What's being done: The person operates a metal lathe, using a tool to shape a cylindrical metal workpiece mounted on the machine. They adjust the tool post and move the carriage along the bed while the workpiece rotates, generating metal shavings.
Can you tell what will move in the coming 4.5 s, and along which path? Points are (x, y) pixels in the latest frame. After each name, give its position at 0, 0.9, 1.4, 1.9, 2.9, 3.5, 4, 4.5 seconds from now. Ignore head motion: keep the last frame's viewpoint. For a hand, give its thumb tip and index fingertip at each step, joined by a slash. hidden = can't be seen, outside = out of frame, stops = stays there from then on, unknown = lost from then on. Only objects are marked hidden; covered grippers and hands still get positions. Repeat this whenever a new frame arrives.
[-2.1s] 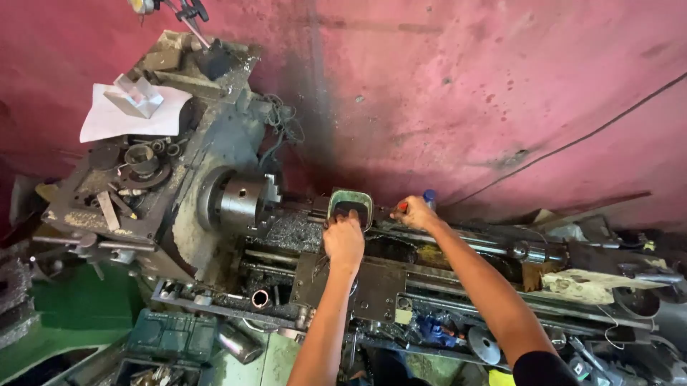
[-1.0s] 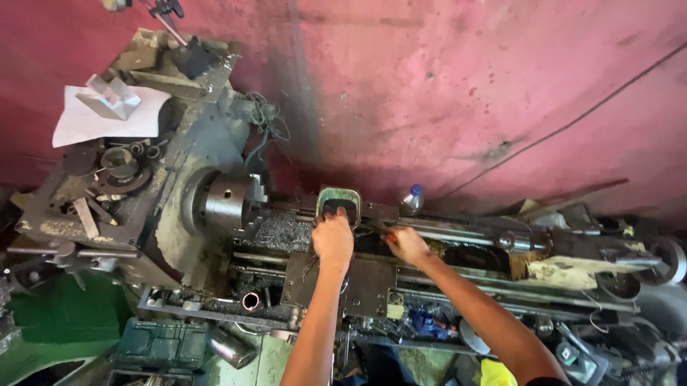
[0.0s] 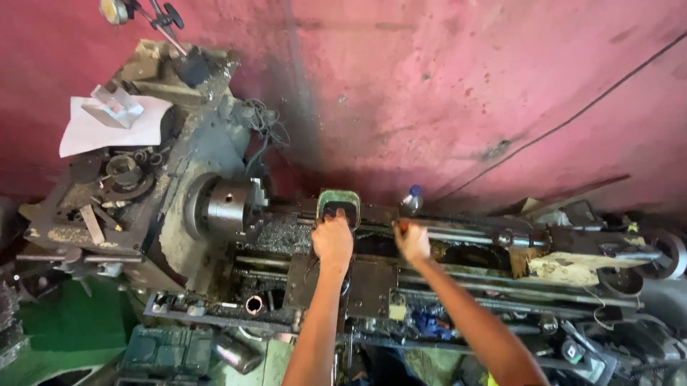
red-handled brush: (401, 224) (392, 233) (395, 229) (393, 229) (373, 225) (382, 220) (388, 215) (381, 230)
right hand: (392, 225)/(395, 228) (389, 236)/(391, 234) (390, 229)/(395, 233) (383, 227)/(386, 227) (370, 230)/(369, 227) (377, 226)/(380, 226) (378, 220)/(376, 217) (373, 232)/(378, 236)

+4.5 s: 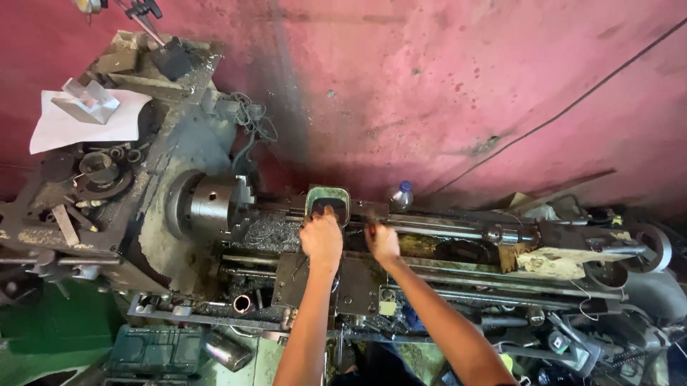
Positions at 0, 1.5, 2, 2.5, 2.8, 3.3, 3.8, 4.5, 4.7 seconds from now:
red-handled brush: (371, 226) (406, 215) (406, 227) (419, 228) (424, 220) (412, 220) (408, 221) (402, 219) (423, 218)
left hand: (325, 219)/(329, 217) (329, 222)/(328, 224) (327, 229)/(327, 235) (326, 228)/(327, 229) (326, 222)/(325, 230) (329, 226)/(324, 229) (328, 228)/(326, 222) stops
right hand: (364, 229)/(369, 232) (400, 213)/(402, 219) (396, 227)/(402, 233) (415, 226)/(421, 232) (416, 222)/(422, 228) (400, 220)/(407, 224) (403, 224)/(409, 226) (391, 218)/(395, 224) (416, 222)/(421, 223)

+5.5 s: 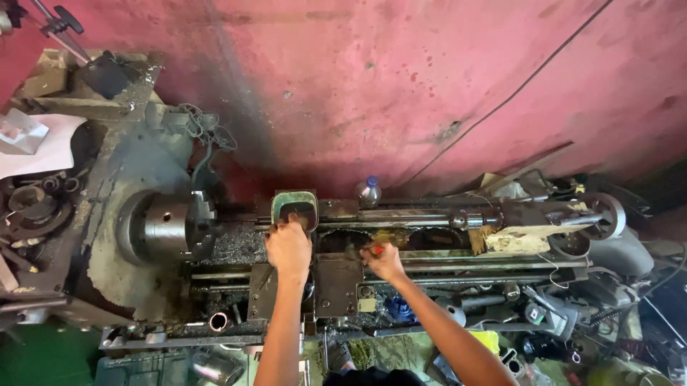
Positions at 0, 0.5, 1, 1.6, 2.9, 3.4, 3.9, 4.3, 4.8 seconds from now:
red-handled brush: (370, 252) (353, 247) (339, 249) (364, 246) (361, 252) (372, 243) (396, 254) (403, 259) (388, 275)
right hand: (356, 254)/(362, 255) (338, 248)/(342, 252) (327, 257)/(337, 253) (362, 241)/(354, 248) (359, 254)/(367, 252) (366, 247)/(378, 247) (383, 257)/(390, 259) (385, 260)/(388, 263) (374, 273)/(377, 277)

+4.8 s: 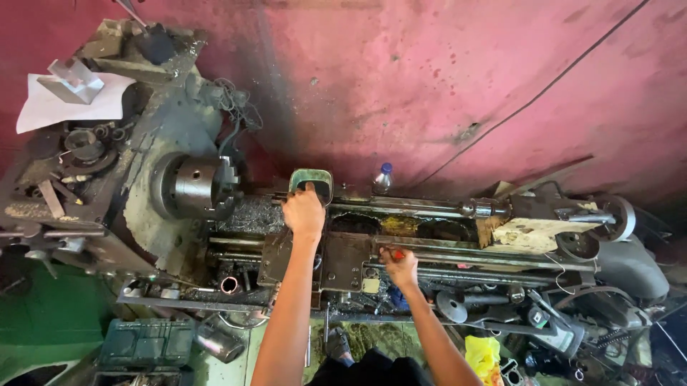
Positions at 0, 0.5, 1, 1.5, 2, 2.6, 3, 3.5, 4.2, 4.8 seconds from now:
red-handled brush: (393, 254) (406, 260) (397, 283) (409, 282) (378, 280) (392, 271) (388, 265) (391, 261) (391, 264) (377, 281)
right hand: (379, 251)/(382, 256) (397, 255)/(399, 252) (389, 283)/(391, 279) (404, 282)/(404, 272) (372, 277)/(371, 267) (383, 268)/(384, 266) (376, 264)/(384, 267) (384, 262)/(391, 266) (380, 262)/(384, 263) (367, 289)/(368, 271)

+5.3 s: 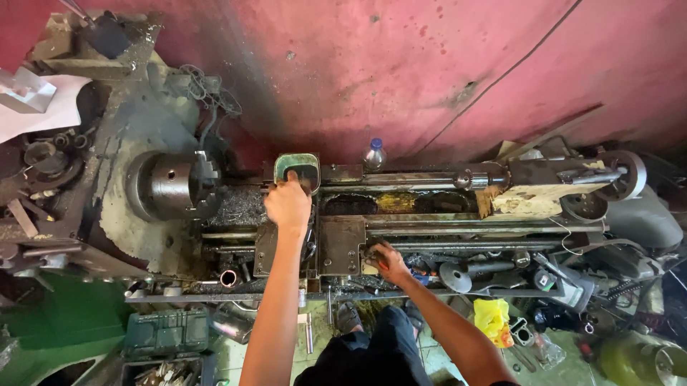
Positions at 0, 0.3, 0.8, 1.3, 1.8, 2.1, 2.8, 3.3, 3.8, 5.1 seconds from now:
red-handled brush: (377, 259) (378, 260) (382, 253) (384, 248) (386, 244) (389, 247) (380, 245) (384, 250) (382, 247) (384, 254)
left hand: (308, 198)/(293, 183) (307, 198)/(291, 182) (306, 193)/(293, 185) (306, 193)/(292, 186) (303, 194)/(291, 188) (305, 192)/(291, 188) (333, 264)/(335, 266) (337, 264)/(338, 269) (351, 261)/(340, 260) (355, 263)/(372, 256)
right hand: (367, 261)/(368, 251) (366, 261)/(369, 251) (370, 252)/(371, 245) (368, 245)/(371, 251) (373, 242)/(377, 249) (373, 244)/(375, 249) (366, 243)/(371, 244) (365, 249)/(368, 249) (374, 247)/(375, 244) (372, 251)/(375, 248)

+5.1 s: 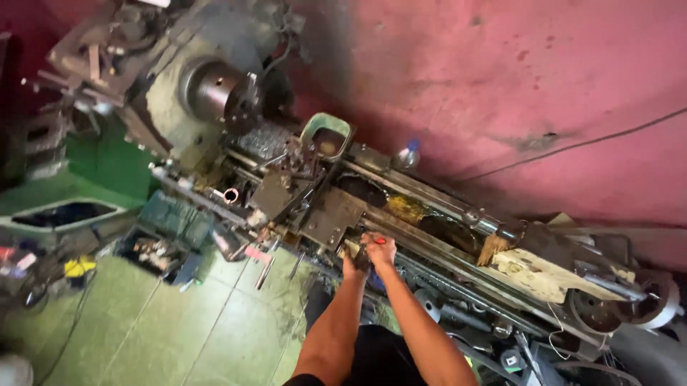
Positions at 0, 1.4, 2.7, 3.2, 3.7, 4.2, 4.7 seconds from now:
left hand: (346, 235)/(365, 238) (341, 246)/(349, 255) (348, 233)/(352, 215) (341, 225)/(345, 224) (332, 233)/(334, 231) (336, 234)/(337, 235) (338, 230)/(340, 233)
right hand: (365, 231)/(370, 231) (368, 234)/(371, 235) (370, 234)/(372, 231) (375, 236)/(379, 244) (381, 234)/(381, 243) (370, 233)/(374, 241) (364, 233)/(367, 241)

